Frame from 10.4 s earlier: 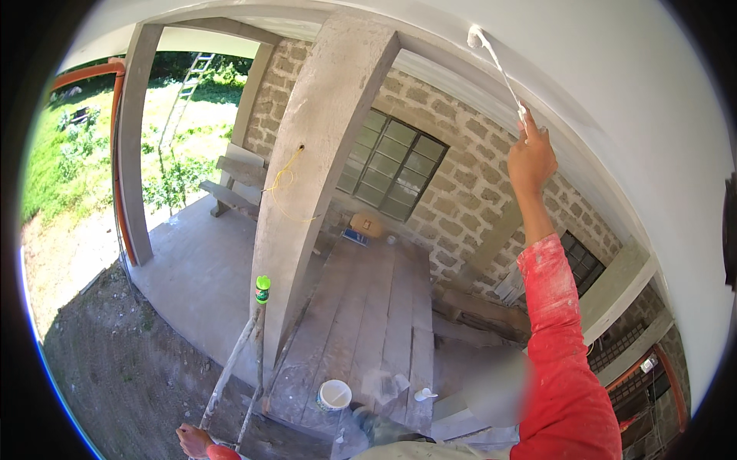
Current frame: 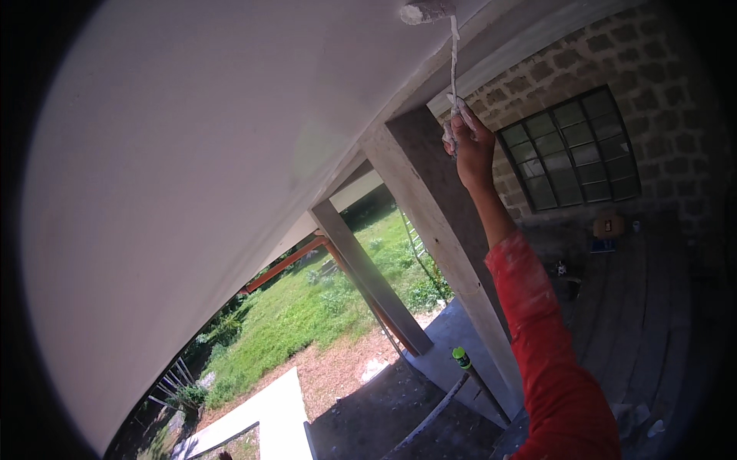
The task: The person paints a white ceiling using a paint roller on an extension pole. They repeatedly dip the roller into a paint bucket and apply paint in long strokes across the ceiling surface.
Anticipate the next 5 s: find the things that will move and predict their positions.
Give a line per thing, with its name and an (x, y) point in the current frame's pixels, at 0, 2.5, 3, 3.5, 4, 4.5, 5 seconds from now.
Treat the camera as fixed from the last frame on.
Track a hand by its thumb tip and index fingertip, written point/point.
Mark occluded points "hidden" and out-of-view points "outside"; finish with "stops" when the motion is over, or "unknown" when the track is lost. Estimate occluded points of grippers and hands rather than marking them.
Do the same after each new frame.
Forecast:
small paint roller with long handle: (454, 63) (520, 64) (476, 40) (471, 29) (473, 17) (445, 42) (354, 131)
right hand: (452, 116)/(448, 100) (557, 121)/(554, 98) (556, 60)/(531, 41) (556, 46)/(525, 27) (569, 39)/(531, 14) (529, 73)/(492, 53) (391, 129)/(375, 121)

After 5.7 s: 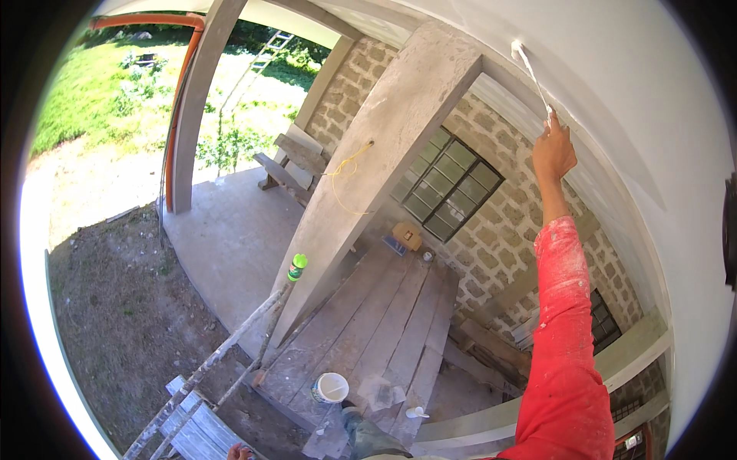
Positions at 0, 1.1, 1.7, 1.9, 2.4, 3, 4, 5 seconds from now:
small paint roller with long handle: (536, 80) (521, 70) (413, 335) (395, 352) (386, 346) (375, 352) (355, 341) (519, 297)
left hand: (243, 449)/(241, 444) (244, 453)/(240, 449) (198, 372)/(189, 359) (198, 383)/(190, 372) (220, 368)/(209, 356) (218, 362)/(213, 356) (221, 361)/(212, 356) (215, 357)/(206, 349)
right hand: (549, 125)/(551, 108) (534, 118)/(535, 101) (398, 371)/(397, 364) (384, 386)/(382, 384) (379, 382)/(377, 381) (376, 384)/(376, 383) (355, 370)/(354, 374) (502, 330)/(504, 326)

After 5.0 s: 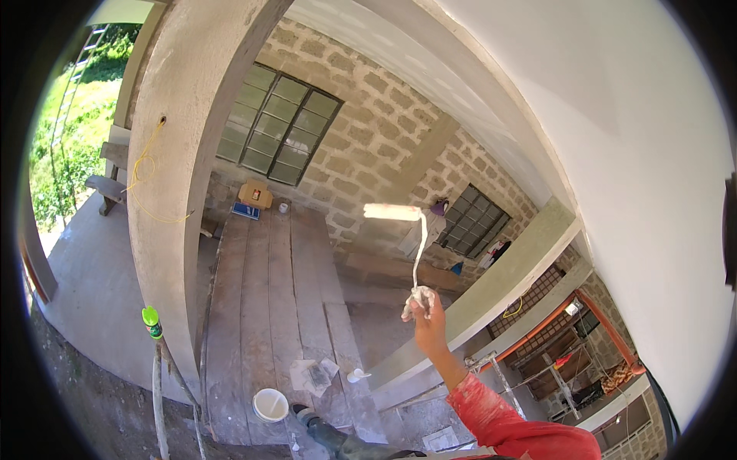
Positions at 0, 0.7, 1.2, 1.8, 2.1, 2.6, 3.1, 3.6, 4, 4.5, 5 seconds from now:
small paint roller with long handle: (419, 253) (546, 98) (487, 27) (558, 119) (540, 121) (527, 92) (557, 131) (504, 57) (336, 285) (291, 409) (285, 403)
right hand: (415, 301)/(415, 292) (537, 154)/(545, 133) (500, 89)/(503, 65) (546, 169)/(554, 155) (536, 170)/(543, 152) (528, 141)/(534, 125) (548, 178)/(556, 161) (502, 115)/(509, 96) (346, 336)/(342, 328) (310, 426)/(309, 426) (290, 401)/(292, 397)

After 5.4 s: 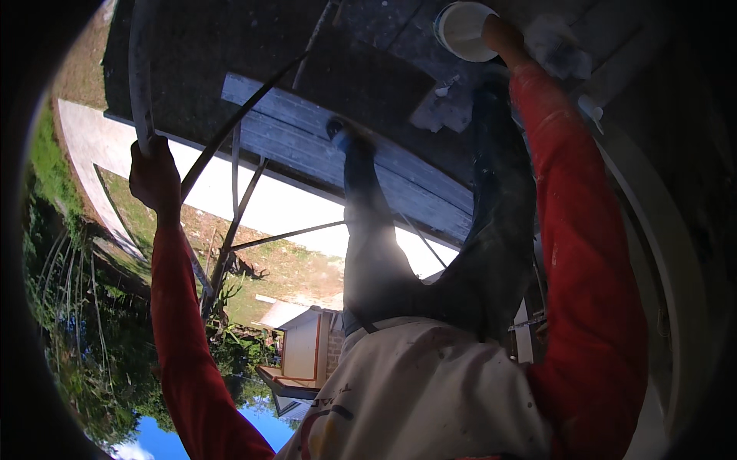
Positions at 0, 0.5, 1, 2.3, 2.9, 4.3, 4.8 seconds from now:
small paint roller with long handle: (484, 44) (473, 39) (469, 39) (479, 33) (481, 31) (467, 39) (477, 35)
right hand: (486, 30)/(488, 26) (490, 29)/(491, 25) (485, 28)/(487, 25) (498, 35)/(499, 30) (500, 36)/(502, 33) (482, 29)/(484, 28) (493, 32)/(496, 31)

